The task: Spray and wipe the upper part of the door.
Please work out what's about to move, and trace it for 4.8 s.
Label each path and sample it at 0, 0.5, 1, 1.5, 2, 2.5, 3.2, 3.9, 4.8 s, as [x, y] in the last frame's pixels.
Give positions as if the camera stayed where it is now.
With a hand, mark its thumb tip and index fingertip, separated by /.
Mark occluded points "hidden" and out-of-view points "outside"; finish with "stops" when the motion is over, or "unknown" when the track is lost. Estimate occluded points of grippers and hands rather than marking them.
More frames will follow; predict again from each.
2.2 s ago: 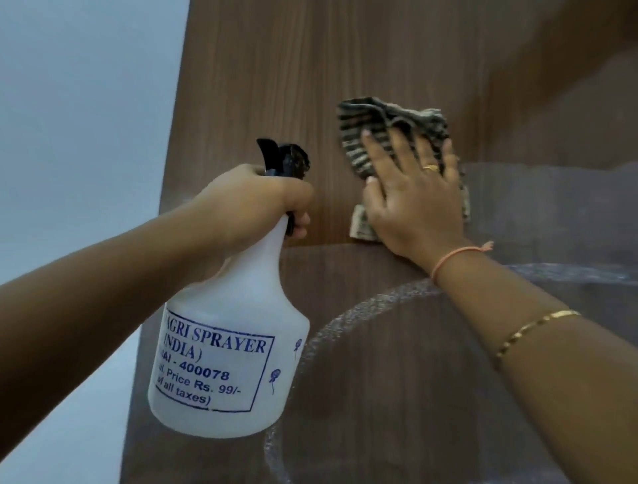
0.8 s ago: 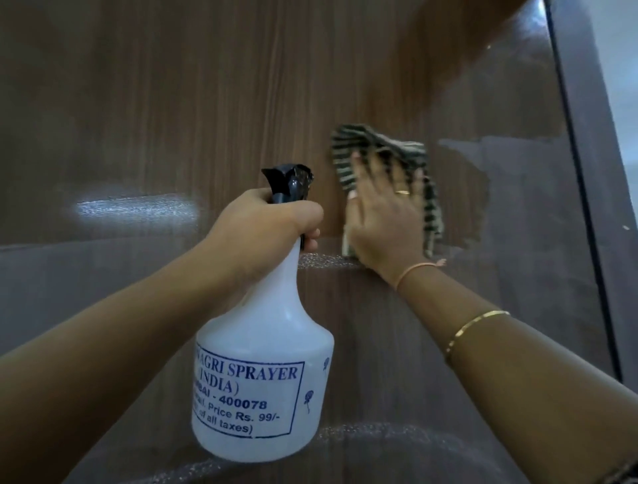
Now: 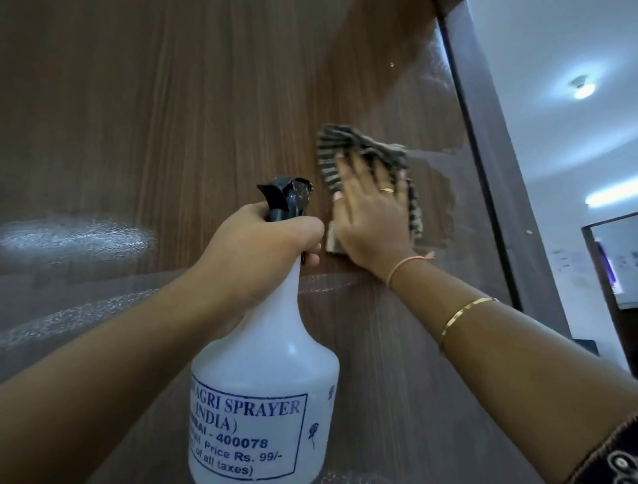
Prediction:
white spray bottle with black nozzle: [271, 354] [299, 341] [297, 350] [299, 354] [291, 354] [308, 386] [312, 435] outside outside
striped cleaning cloth: [369, 185] [441, 145] [471, 195] [389, 205] [458, 135] [481, 225] [457, 252] [379, 324] [429, 304]
left hand: [279, 282]/[306, 280] [307, 280]/[331, 279] [308, 285]/[332, 288] [305, 293]/[333, 294] [296, 296]/[325, 290] [314, 316]/[340, 311] [349, 323]/[355, 318] [324, 358]/[328, 349] [228, 416]/[235, 403]
right hand: [337, 195]/[339, 154] [416, 147]/[425, 117] [449, 198]/[456, 164] [366, 216]/[361, 175] [435, 137]/[447, 112] [460, 237]/[463, 197] [434, 267]/[438, 224] [347, 342]/[352, 287] [396, 309]/[420, 266]

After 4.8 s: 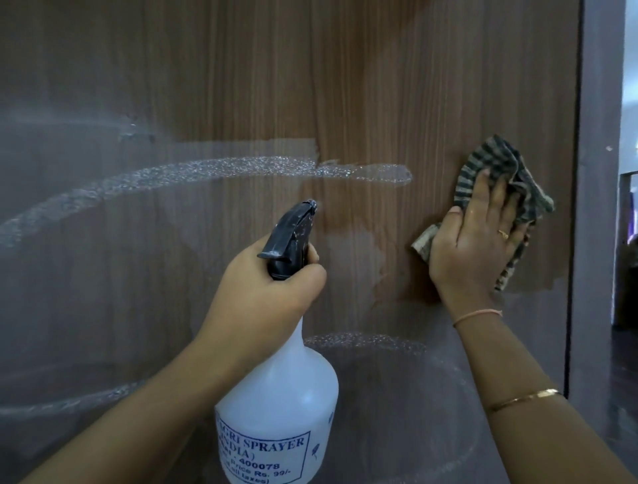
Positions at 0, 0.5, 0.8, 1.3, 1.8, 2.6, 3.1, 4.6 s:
white spray bottle with black nozzle: [279, 364] [110, 399] [63, 440] outside outside outside outside hidden
striped cleaning cloth: [493, 208] [253, 209] [356, 215] [369, 209] [205, 205] [28, 174] [193, 198] outside
left hand: [317, 272]/[314, 267] [170, 275]/[192, 265] [127, 309]/[178, 282] outside/[83, 301] outside/[41, 306] outside outside outside
right hand: [458, 210]/[491, 169] [206, 248]/[215, 179] [326, 232]/[344, 181] [327, 208]/[365, 168] [168, 225]/[182, 165] outside [153, 206]/[191, 154] outside

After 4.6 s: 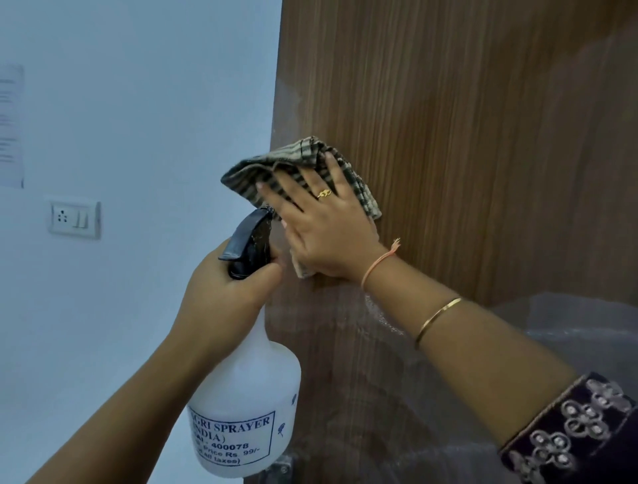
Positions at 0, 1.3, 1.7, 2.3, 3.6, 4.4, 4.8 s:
white spray bottle with black nozzle: [246, 357] [217, 398] [217, 413] [233, 420] [341, 476] outside outside
striped cleaning cloth: [304, 192] [329, 186] [305, 334] [304, 281] [454, 364] [495, 327] outside
left hand: [284, 274]/[284, 263] [267, 301]/[275, 286] [265, 317]/[268, 306] [279, 332]/[276, 320] [395, 395]/[391, 375] [598, 429]/[565, 400] outside/[633, 401]
right hand: [286, 218]/[267, 181] [306, 209]/[299, 166] [278, 370]/[252, 337] [286, 313]/[273, 283] [421, 369]/[426, 328] [469, 351]/[461, 314] outside

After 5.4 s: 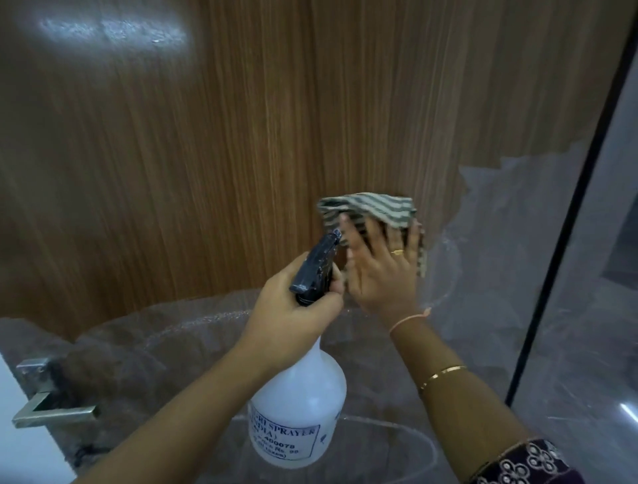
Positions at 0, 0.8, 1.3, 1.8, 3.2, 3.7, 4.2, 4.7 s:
white spray bottle with black nozzle: [302, 361] [390, 356] [375, 349] [372, 351] [330, 401] [297, 411] [299, 414] [290, 426]
striped cleaning cloth: [372, 230] [470, 217] [511, 178] [538, 132] [544, 251] [491, 304] [357, 301] [489, 296]
left hand: [344, 296]/[344, 281] [425, 300]/[425, 290] [407, 298]/[411, 286] [405, 301]/[410, 289] [370, 347]/[368, 339] [333, 356]/[337, 342] [331, 356]/[332, 343] [322, 369]/[324, 361]
right hand: [351, 248]/[348, 209] [438, 226]/[448, 188] [469, 187]/[495, 145] [496, 142]/[530, 98] [517, 245]/[550, 226] [452, 293]/[487, 280] [327, 318]/[326, 285] [458, 291]/[485, 270]

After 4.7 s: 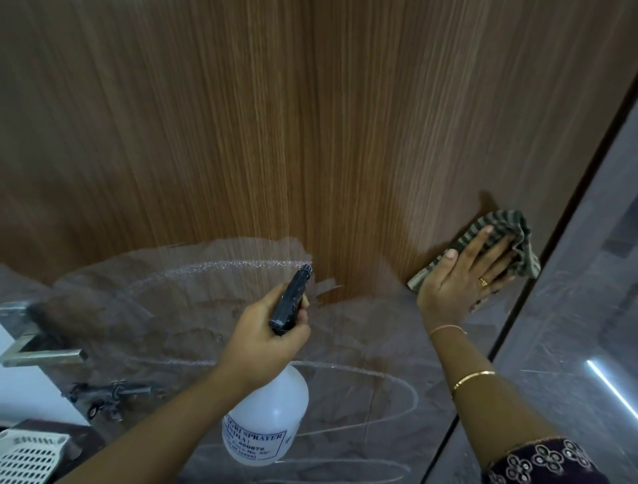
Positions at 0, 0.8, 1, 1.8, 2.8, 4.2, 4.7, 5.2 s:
white spray bottle with black nozzle: [272, 375] [44, 390] [18, 389] outside outside outside [11, 399] [149, 366]
striped cleaning cloth: [486, 254] [178, 259] [226, 261] [152, 264] [20, 260] [81, 273] [238, 274] [296, 286]
left hand: [307, 322]/[310, 314] [86, 332]/[99, 316] [68, 328]/[76, 307] outside outside outside [68, 344]/[67, 329] [190, 323]/[202, 308]
right hand: [455, 249]/[486, 228] [152, 285]/[130, 246] [202, 275]/[200, 237] [110, 276]/[123, 239] [11, 297]/outside [63, 287]/[11, 268] [217, 283]/[197, 253] [266, 296]/[253, 267]

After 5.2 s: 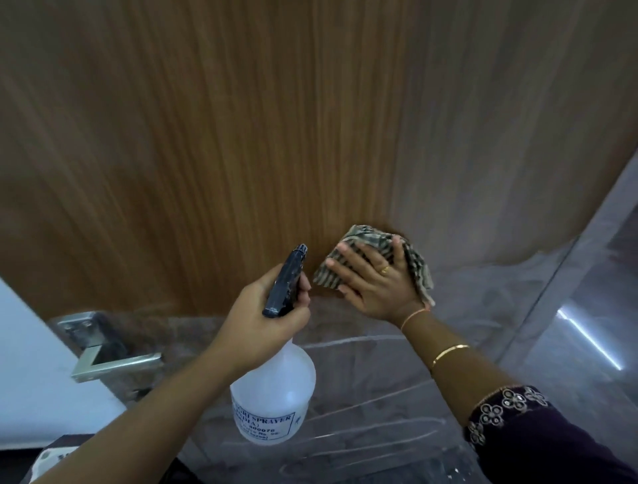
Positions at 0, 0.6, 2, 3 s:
white spray bottle with black nozzle: [276, 355] [395, 328] [410, 355] [385, 386]
striped cleaning cloth: [374, 261] [539, 246] [493, 293] [465, 299]
left hand: [306, 308]/[312, 291] [417, 290]/[423, 276] [431, 326]/[436, 312] [415, 352]/[419, 338]
right hand: [339, 276]/[330, 248] [547, 229]/[574, 218] [512, 279]/[534, 281] [464, 278]/[496, 270]

